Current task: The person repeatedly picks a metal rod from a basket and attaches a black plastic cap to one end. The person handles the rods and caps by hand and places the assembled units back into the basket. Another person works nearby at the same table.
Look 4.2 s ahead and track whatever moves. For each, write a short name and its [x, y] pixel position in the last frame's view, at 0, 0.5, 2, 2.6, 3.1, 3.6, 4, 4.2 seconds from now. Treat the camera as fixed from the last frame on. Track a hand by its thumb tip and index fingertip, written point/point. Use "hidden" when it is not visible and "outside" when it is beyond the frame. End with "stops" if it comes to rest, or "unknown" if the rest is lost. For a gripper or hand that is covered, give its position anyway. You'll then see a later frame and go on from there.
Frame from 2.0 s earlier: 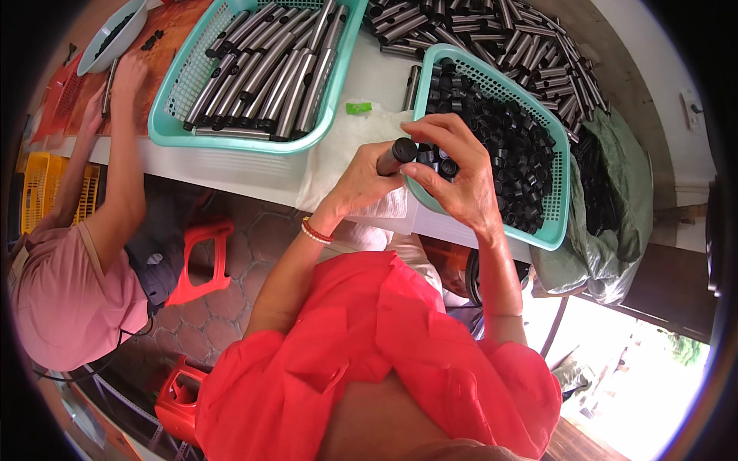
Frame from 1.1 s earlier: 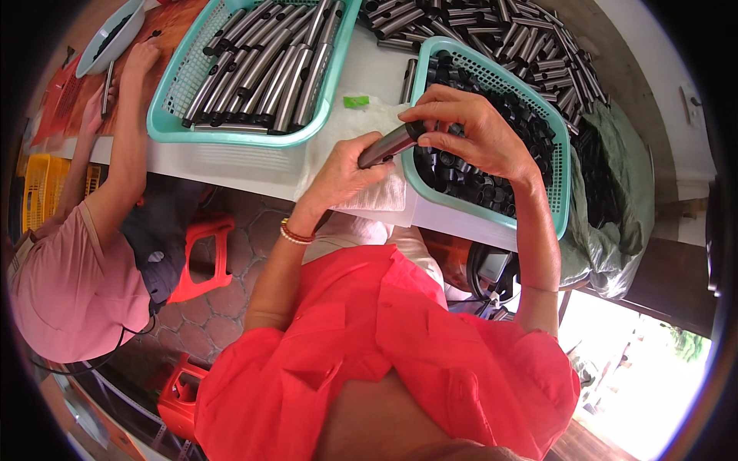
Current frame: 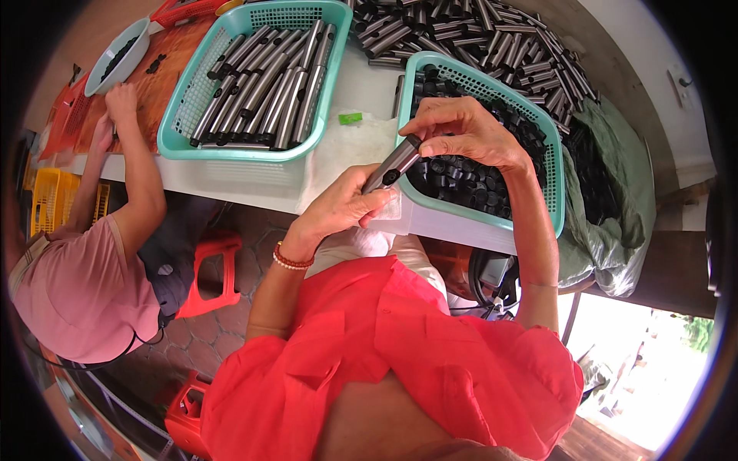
steel tube with oval hole: [383, 175] [392, 170] hidden hidden hidden hidden hidden [351, 174]
black plastic cap: [414, 142] [424, 137] hidden hidden hidden hidden hidden [365, 152]
left hand: [394, 191]/[387, 196] [401, 185]/[381, 184] [379, 187]/[380, 168] [374, 194]/[371, 173] [369, 195]/[363, 174] [368, 203]/[362, 182] [386, 184]/[379, 165] [368, 181]/[357, 171]
right hand: [420, 154]/[406, 135] [425, 146]/[417, 136] [319, 172]/[351, 172] [319, 152]/[350, 167] [303, 206]/[344, 193] [300, 165]/[343, 182] [322, 134]/[342, 144] [392, 135]/[394, 105]

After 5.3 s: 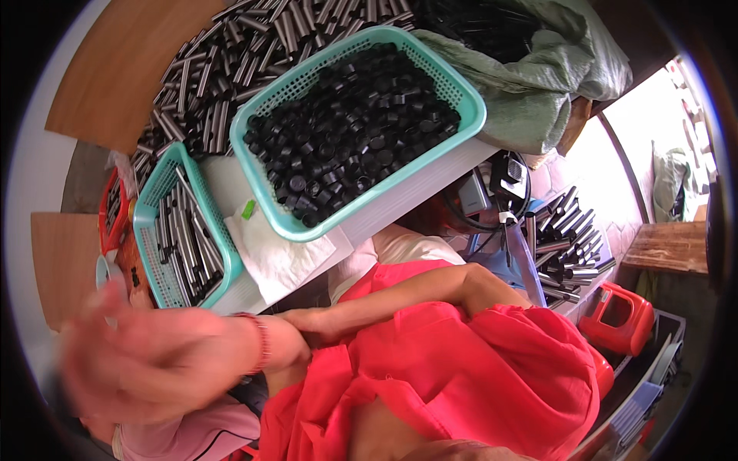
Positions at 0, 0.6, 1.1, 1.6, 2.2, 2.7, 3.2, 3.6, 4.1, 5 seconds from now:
long black plastic insert: hidden hidden hidden hidden hidden hidden outside [345, 147] [355, 216] [386, 268]
left hand: [108, 344]/[72, 318] [470, 268]/[486, 263] [368, 280]/[369, 270] [365, 239]/[364, 230] [345, 242]/[345, 238] [351, 237]/[351, 233] [327, 236]/[325, 232] [296, 194]/[307, 173] [316, 229]/[316, 214] [221, 117]/[219, 111]
right hand: [268, 317]/[265, 339] [323, 278]/[321, 294] [387, 288]/[388, 296] [529, 49]/[534, 42] [519, 61]/[538, 50] [501, 25]/[501, 29] outside [377, 86]/[369, 101] [378, 222]/[353, 190] [383, 271]/[382, 272]

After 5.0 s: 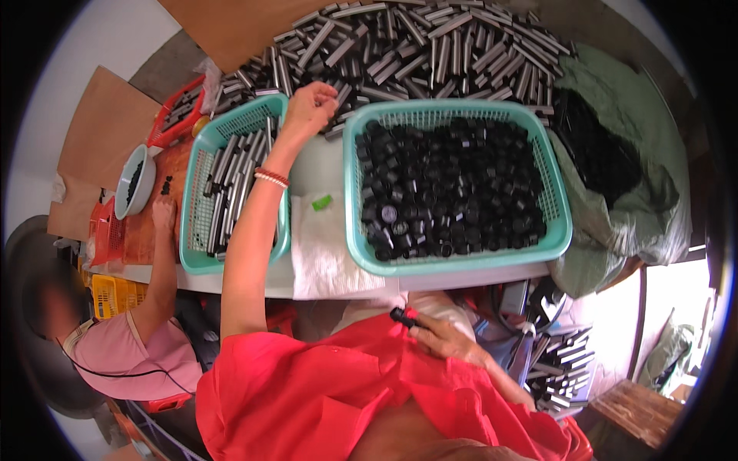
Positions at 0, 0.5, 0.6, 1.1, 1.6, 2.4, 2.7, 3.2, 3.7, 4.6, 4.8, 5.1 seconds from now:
long black plastic insert: [417, 326] [415, 319] [417, 313] [411, 323] [392, 316] [383, 310] [382, 314] [384, 322] [385, 320] [383, 305] [374, 308] [381, 312]
steel tube with oval hole: hidden hidden hidden [285, 71] [308, 247] [321, 257] [322, 263] [334, 268] [334, 268] [331, 272] [304, 261] [325, 264]
left hand: [337, 102]/[336, 95] [346, 58]/[340, 52] [347, 60]/[342, 54] [308, 85]/[312, 77] [312, 254]/[325, 237] [318, 255]/[331, 245] [324, 263]/[334, 250] [341, 267]/[348, 255] [337, 253]/[354, 269] [330, 254]/[342, 275] [295, 242]/[310, 260] [311, 242]/[326, 257]
right hand: [415, 329]/[411, 327] [418, 319]/[413, 319] [420, 318]/[416, 316] [414, 328]/[411, 334] [395, 306]/[388, 328] [389, 322]/[392, 326] [386, 329]/[388, 327] [384, 309]/[381, 330] [385, 313]/[385, 326] [386, 312]/[383, 303] [425, 319]/[421, 277] [417, 355]/[416, 272]

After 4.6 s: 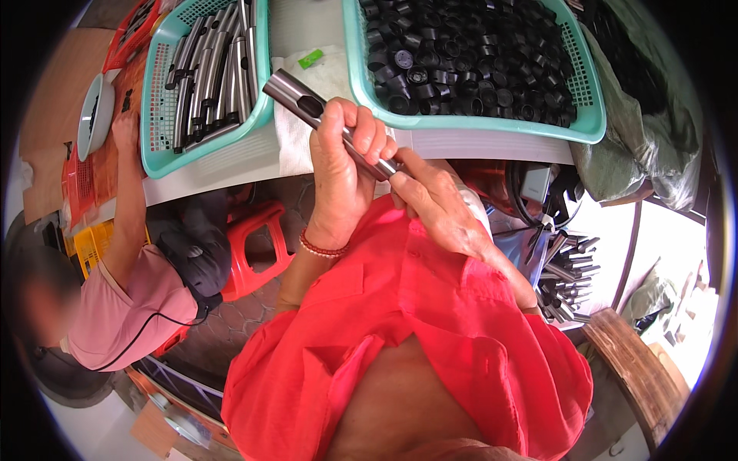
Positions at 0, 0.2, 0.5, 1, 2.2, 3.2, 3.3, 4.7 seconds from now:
long black plastic insert: [400, 173] [392, 174] [411, 173] [393, 144] [411, 157] [438, 168] [439, 166] [441, 121]
steel tube with oval hole: [330, 124] [290, 116] [320, 116] [289, 109] [335, 103] [375, 109] [370, 114] [347, 99]
left hand: [327, 99]/[346, 129] [276, 91]/[298, 113] [299, 88]/[321, 108] [283, 81]/[310, 101] [323, 85]/[356, 94] [366, 85]/[374, 111] [378, 87]/[384, 116] [392, 109]/[389, 80]
right hand: [406, 180]/[398, 171] [473, 183]/[455, 131] [478, 232]/[460, 114] [503, 209]/[489, 104] [397, 168]/[412, 160] [465, 173]/[475, 53] [463, 159]/[463, 45] [489, 96]/[453, 93]

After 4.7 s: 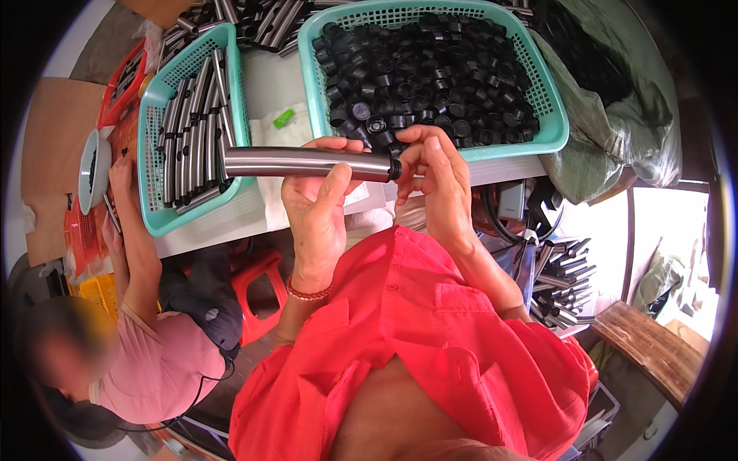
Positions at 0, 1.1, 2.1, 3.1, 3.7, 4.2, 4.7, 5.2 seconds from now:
long black plastic insert: [393, 168] hidden [421, 198] hidden hidden hidden hidden hidden
steel tube with oval hole: [309, 163] [318, 165] [330, 171] [274, 175] [309, 169] [313, 172] [315, 170] hidden
black plastic cap: hidden hidden hidden [471, 123] [278, 160] [283, 174] [286, 168] hidden
left hand: [346, 167]/[342, 141] [343, 165]/[341, 143] [373, 181]/[373, 157] [307, 160]/[287, 168] [328, 163]/[321, 149] [334, 160]/[324, 149] [342, 164]/[326, 158] unknown
right hand: [435, 136]/[404, 139] [394, 131]/[378, 120] [508, 131]/[453, 44] [472, 137]/[466, 115] [296, 170]/[267, 147] [306, 173]/[269, 170] [298, 175]/[290, 155] [267, 225]/[276, 193]

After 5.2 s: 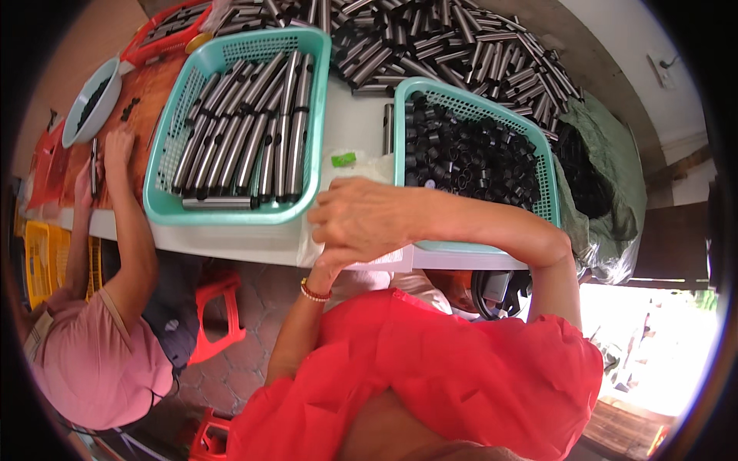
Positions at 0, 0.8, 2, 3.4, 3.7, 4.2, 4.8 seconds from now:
steel tube with oval hole: hidden hidden hidden hidden hidden [370, 49] [342, 145]
right hand: [329, 267]/[340, 237] [318, 227]/[339, 227] [310, 226]/[337, 224] [520, 245]/[509, 238] [505, 245]/[504, 237] [536, 247]/[533, 243] [574, 218]/[579, 209]

